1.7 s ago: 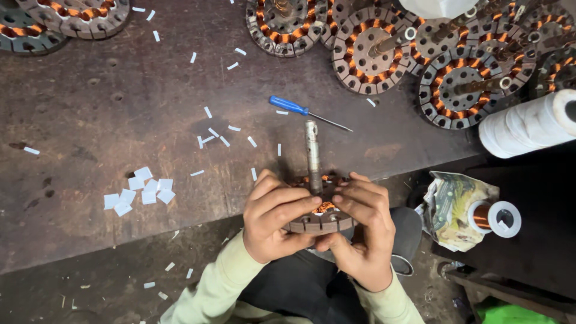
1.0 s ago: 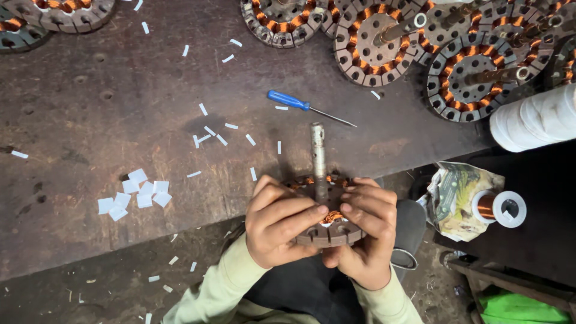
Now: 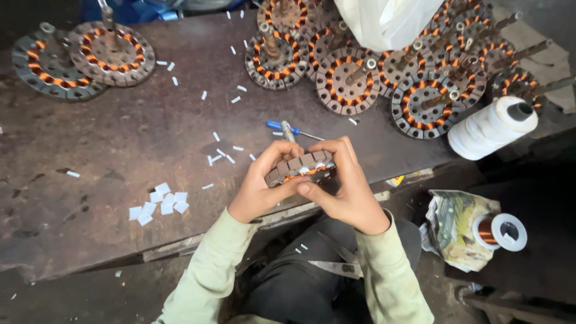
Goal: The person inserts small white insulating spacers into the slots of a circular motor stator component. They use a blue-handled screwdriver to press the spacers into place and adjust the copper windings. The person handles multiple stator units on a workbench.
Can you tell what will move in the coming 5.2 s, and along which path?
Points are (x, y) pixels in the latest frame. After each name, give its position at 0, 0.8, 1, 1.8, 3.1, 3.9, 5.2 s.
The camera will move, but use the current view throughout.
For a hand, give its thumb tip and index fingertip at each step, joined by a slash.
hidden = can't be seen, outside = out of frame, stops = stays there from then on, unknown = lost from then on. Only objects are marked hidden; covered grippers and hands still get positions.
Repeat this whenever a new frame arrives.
copper-wound motor stator with steel shaft: (300, 169) (294, 158) (291, 157) (293, 157) (319, 162) (317, 168) (320, 172)
small white insulating spacer: (304, 170) (294, 138) (292, 138) (294, 136) (348, 123) (363, 141) (341, 178)
left hand: (306, 183)/(300, 155) (291, 142)/(290, 131) (290, 143)/(287, 134) (293, 143)/(290, 133) (320, 166)/(325, 143) (321, 175)/(316, 155) (323, 182)/(324, 162)
right hand: (299, 187)/(313, 149) (304, 146)/(300, 133) (297, 145)/(298, 136) (300, 142)/(302, 130) (354, 126)/(355, 125) (370, 144)/(376, 142) (351, 181)/(353, 181)

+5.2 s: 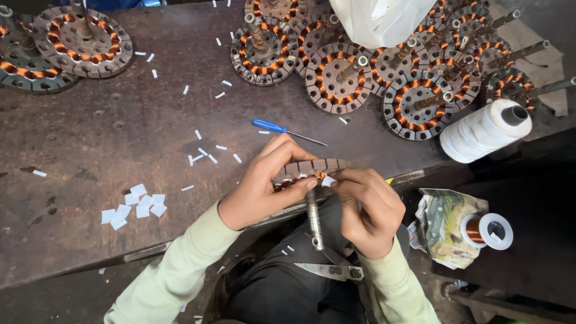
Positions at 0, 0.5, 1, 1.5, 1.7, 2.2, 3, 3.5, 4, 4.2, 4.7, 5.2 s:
copper-wound motor stator with steel shaft: (308, 174) (313, 175) (318, 173) (310, 174) (311, 177) (318, 197) (316, 206) (314, 218) (309, 193) (305, 187) (294, 182) (302, 203)
small white insulating spacer: (328, 181) (330, 174) (337, 170) (324, 175) (325, 180) (335, 207) (332, 219) (330, 227) hidden hidden hidden hidden
left hand: (311, 184)/(311, 164) (320, 183)/(319, 161) (328, 180)/(326, 160) (319, 189)/(310, 159) (325, 193)/(310, 163) (330, 211)/(320, 185) (327, 234)/(314, 204) (325, 247)/(322, 215) (318, 203)/(312, 177) (318, 196)/(306, 173) (301, 196)/(291, 171) (309, 219)/(303, 191)
right hand: (339, 184)/(341, 185) (350, 196)/(336, 181) (361, 189)/(342, 176) (341, 183)/(360, 154) (317, 206)/(334, 149) (334, 221)/(343, 179) (326, 244)/(339, 196) (327, 256)/(342, 213) (299, 219)/(331, 174) (296, 212)/(326, 169) (281, 209)/(314, 167) (288, 233)/(321, 184)

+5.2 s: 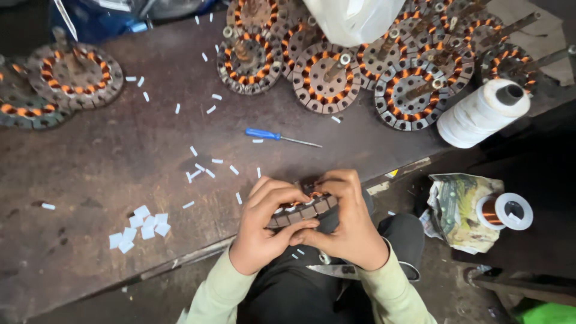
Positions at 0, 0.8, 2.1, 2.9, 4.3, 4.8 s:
copper-wound motor stator with steel shaft: (302, 207) (320, 212) (300, 187) (281, 148) (273, 155) (271, 154)
blue-handled screwdriver: (280, 137) (280, 137) (422, 272) (316, 194) (301, 186) hidden
left hand: (312, 223)/(302, 196) (326, 231)/(325, 203) (312, 197)/(301, 175) (291, 158)/(278, 139) (277, 169)/(268, 147) (277, 168)/(269, 150)
right hand: (293, 238)/(320, 186) (313, 256)/(348, 198) (454, 233)/(437, 249) (310, 191)/(308, 173) (294, 176)/(291, 161) (286, 178)/(283, 172)

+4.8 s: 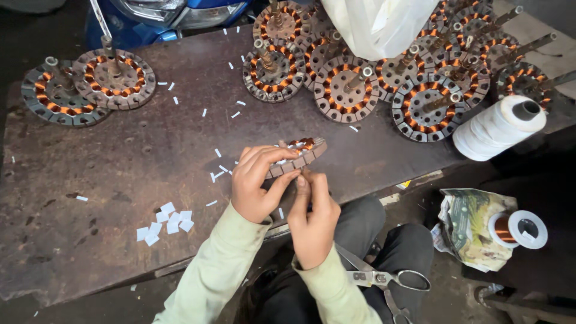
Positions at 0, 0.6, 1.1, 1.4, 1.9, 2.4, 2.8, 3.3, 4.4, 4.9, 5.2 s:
blue-handled screwdriver: hidden hidden hidden (314, 190) (339, 199) (364, 208) (384, 216) (365, 186) (328, 174) (334, 169) (333, 173)
left hand: (296, 172)/(289, 155) (302, 178)/(291, 153) (299, 179)/(294, 154) (301, 177)/(293, 155) (296, 182)/(292, 159) (300, 184)/(297, 159) (303, 189)/(297, 161) (305, 187)/(297, 159) (308, 193)/(297, 157) stops
right hand: (304, 182)/(301, 177) (328, 197)/(314, 174) (337, 199)/(316, 174) (314, 194)/(309, 178) (332, 199)/(319, 178) (347, 202)/(335, 188) (390, 236)/(381, 194) (372, 198)/(378, 189) (341, 186)/(383, 175) stops

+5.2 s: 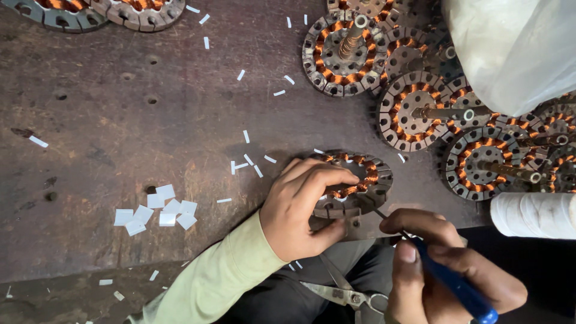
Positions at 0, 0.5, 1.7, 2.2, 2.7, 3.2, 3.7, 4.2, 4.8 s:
copper-wound motor stator with steel shaft: (346, 184) (348, 183) (347, 183) (344, 185) (341, 185) (324, 180) (326, 188) (306, 180) (314, 181)
blue-handled screwdriver: (415, 242) (409, 241) (411, 233) (499, 286) (431, 258) (415, 227) (408, 253) (368, 220) (407, 220)
left hand: (339, 219)/(346, 179) (344, 215)/(351, 178) (342, 212)/(351, 179) (341, 207)/(352, 178) (332, 194)/(341, 172) (317, 186)/(324, 157) (317, 192)/(323, 166) (297, 186)/(296, 162) (307, 184)/(307, 161)
right hand: (404, 241)/(458, 254) (387, 234)/(416, 254) (392, 217)/(423, 218) (517, 287)/(530, 283) (440, 252)/(433, 229) (412, 214)/(432, 193) (384, 239)/(404, 224) (362, 213)/(378, 215) (396, 206)/(417, 210)

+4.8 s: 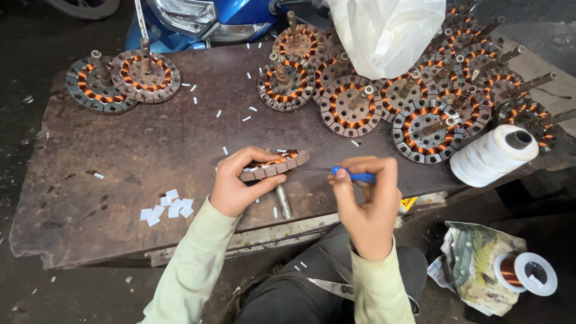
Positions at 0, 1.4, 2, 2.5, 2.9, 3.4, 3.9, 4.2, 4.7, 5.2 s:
blue-handled screwdriver: (334, 170) (336, 166) (319, 165) stops
small white insulating spacer: hidden hidden hidden hidden hidden (267, 181) (302, 178) (299, 174) (297, 169) (292, 173)
left hand: (281, 180)/(275, 160) (258, 189)/(233, 163) (191, 203)/(193, 191) (195, 203)/(190, 202) (271, 197)/(272, 192) (257, 180)/(257, 167) (274, 177)/(267, 151) (274, 174)/(275, 149) (279, 176)/(276, 155) (281, 175)/(274, 157)
right hand: (341, 171)/(357, 170) (334, 169)/(340, 167) (377, 302)/(380, 298) outside/(368, 300) (271, 238)/(275, 225) (265, 195)/(271, 174) (311, 181)/(309, 176) (312, 182)/(309, 175) (307, 179)/(303, 173) (304, 183)/(298, 177)

